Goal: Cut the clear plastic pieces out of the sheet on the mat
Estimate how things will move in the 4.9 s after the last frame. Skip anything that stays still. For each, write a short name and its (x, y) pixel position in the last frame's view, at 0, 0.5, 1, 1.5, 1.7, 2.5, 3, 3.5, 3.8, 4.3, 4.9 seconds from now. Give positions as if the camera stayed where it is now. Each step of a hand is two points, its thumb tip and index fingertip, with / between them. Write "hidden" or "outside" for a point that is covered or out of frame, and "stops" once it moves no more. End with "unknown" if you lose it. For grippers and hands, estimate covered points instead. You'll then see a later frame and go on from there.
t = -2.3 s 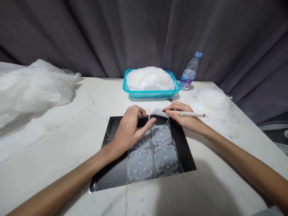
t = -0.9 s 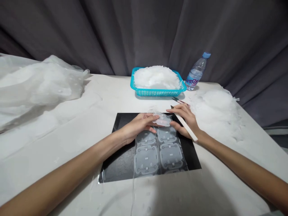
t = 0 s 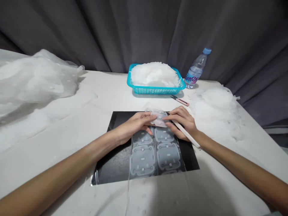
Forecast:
white craft knife: (185, 133) (177, 107) (171, 108) (184, 105) (184, 113) (180, 116) (178, 118) (180, 118) (182, 108) (193, 125) (178, 130)
clear plastic cutout piece: (159, 118) (158, 127) (161, 131) (159, 129) (159, 130) (156, 132) (156, 131) (156, 130) (159, 131) (159, 127) (153, 124)
left hand: (162, 116)/(164, 120) (163, 122)/(161, 124) (157, 131)/(160, 133) (159, 125)/(154, 128) (159, 127)/(156, 129) (158, 130)/(156, 130) (159, 131)/(158, 130) (159, 128)/(159, 128) (158, 130)/(159, 129) (157, 125)/(157, 123) (155, 124)/(158, 120)
right hand: (168, 121)/(163, 119) (154, 113)/(160, 119) (157, 118)/(162, 119) (164, 108)/(167, 113) (162, 120)/(164, 124) (161, 122)/(161, 123) (159, 122)/(160, 124) (160, 119)/(161, 121) (173, 106)/(172, 106) (164, 128)/(164, 124) (169, 121)/(164, 121)

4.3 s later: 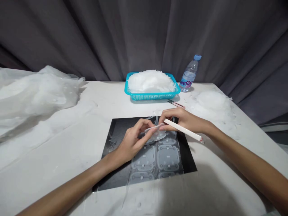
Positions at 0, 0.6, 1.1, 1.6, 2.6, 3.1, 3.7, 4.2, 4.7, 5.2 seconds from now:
white craft knife: (183, 130) (174, 135) stops
pink-handled thread snips: (176, 104) (176, 104) (175, 104) (168, 108) (164, 124) stops
left hand: (154, 130)/(153, 129) (152, 129)/(154, 126) (152, 133)/(157, 129) (153, 135)/(157, 130) (154, 135)/(158, 129) (155, 135)/(157, 130) (154, 136)/(159, 130) (153, 136)/(159, 130) (154, 137)/(160, 131) (154, 136)/(158, 132)
right hand: (160, 133)/(161, 129) (166, 126)/(161, 126) (173, 107)/(174, 104) (171, 106)/(170, 110) (168, 126)/(160, 127) (167, 127)/(159, 128) stops

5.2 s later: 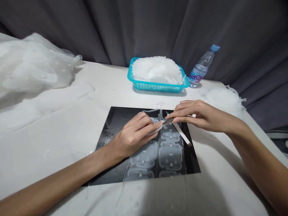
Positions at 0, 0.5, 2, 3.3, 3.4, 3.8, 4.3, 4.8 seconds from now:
pink-handled thread snips: (173, 119) (172, 119) (171, 119) (171, 117) (171, 117) (165, 120) (167, 113) (169, 109)
left hand: (158, 130)/(163, 126) (159, 130)/(159, 130) (159, 128)/(156, 132) (160, 129)/(161, 128) (160, 129)/(162, 127) (159, 127)/(160, 125) (158, 127)/(162, 125) (155, 121)/(155, 117)
right hand: (175, 124)/(164, 122) (175, 123)/(165, 123) (174, 123)/(165, 125) (164, 127)/(170, 128) (164, 127)/(170, 128) (168, 122)/(168, 124) (165, 119)/(169, 122) (162, 121)/(164, 120)

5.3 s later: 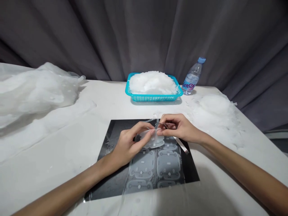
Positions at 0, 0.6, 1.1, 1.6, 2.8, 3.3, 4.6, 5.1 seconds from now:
pink-handled thread snips: (166, 125) (170, 123) (180, 104) (171, 118) (166, 144) (169, 140) (169, 129) (166, 130)
clear plastic cutout piece: (152, 139) (152, 135) (154, 138) (153, 134) (152, 133) (151, 134) (154, 134) (156, 134)
left hand: (151, 134)/(153, 130) (151, 134)/(149, 132) (153, 136)/(153, 132) (150, 131)/(149, 129) (150, 136)/(155, 132) (153, 140)/(157, 128) (149, 141)/(159, 130) (151, 143)/(162, 132)
right hand: (157, 135)/(161, 131) (161, 134)/(162, 130) (172, 108)/(176, 112) (161, 126)/(166, 125) (157, 140)/(159, 138) (159, 137)/(158, 137) (157, 134)/(163, 138) (154, 138)/(166, 137)

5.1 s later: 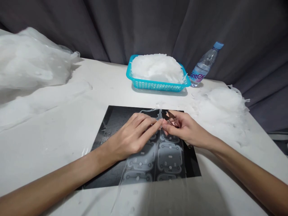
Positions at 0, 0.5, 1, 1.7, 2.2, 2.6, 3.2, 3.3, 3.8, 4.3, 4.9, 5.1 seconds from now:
pink-handled thread snips: (172, 120) (172, 117) (170, 118) (171, 114) (185, 96) (179, 100) (182, 101) stops
clear plastic cutout piece: (158, 124) (159, 123) (159, 121) (159, 121) (158, 123) (157, 125) (153, 126) (153, 125) (157, 119) (156, 121) (202, 86) (223, 86)
left hand: (152, 133)/(166, 123) (152, 133)/(166, 120) (152, 133)/(167, 124) (151, 133)/(166, 121) (150, 131)/(165, 121) (155, 129)/(162, 121) (154, 131)/(156, 126) (154, 131)/(155, 126) (154, 121)/(153, 117) (154, 126)/(155, 122) (158, 142)/(158, 120) (153, 138)/(155, 120)
right hand: (156, 128)/(170, 129) (158, 125)/(167, 128) (157, 127)/(169, 127) (159, 124)/(169, 126) (177, 99)/(184, 107) (180, 102)/(177, 101) (163, 132)/(162, 131) (163, 131)/(162, 131) (166, 116)/(167, 114) (164, 122)/(163, 123) (211, 78)/(211, 80) (226, 79)/(229, 79)

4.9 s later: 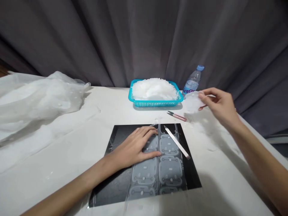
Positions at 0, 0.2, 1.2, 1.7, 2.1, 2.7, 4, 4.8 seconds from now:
white craft knife: (177, 143) (177, 143) (174, 137) (176, 116) (182, 133) (183, 150) (184, 150) (184, 154)
clear plastic cutout piece: (193, 102) (213, 99) hidden hidden hidden hidden hidden hidden
clear molded plastic sheet: (158, 168) (158, 168) (150, 167) stops
left hand: (160, 155)/(159, 134) (156, 151)/(157, 135) (159, 157)/(161, 141) (159, 158)/(159, 140) (159, 159)/(159, 139) (160, 158)/(160, 137) stops
right hand: (198, 96)/(200, 97) (214, 93)/(217, 92) (171, 134)/(161, 123) (176, 115)/(170, 115) (170, 129)/(173, 134) (166, 150)/(165, 150) (167, 149)/(164, 150) (168, 151)/(163, 149)

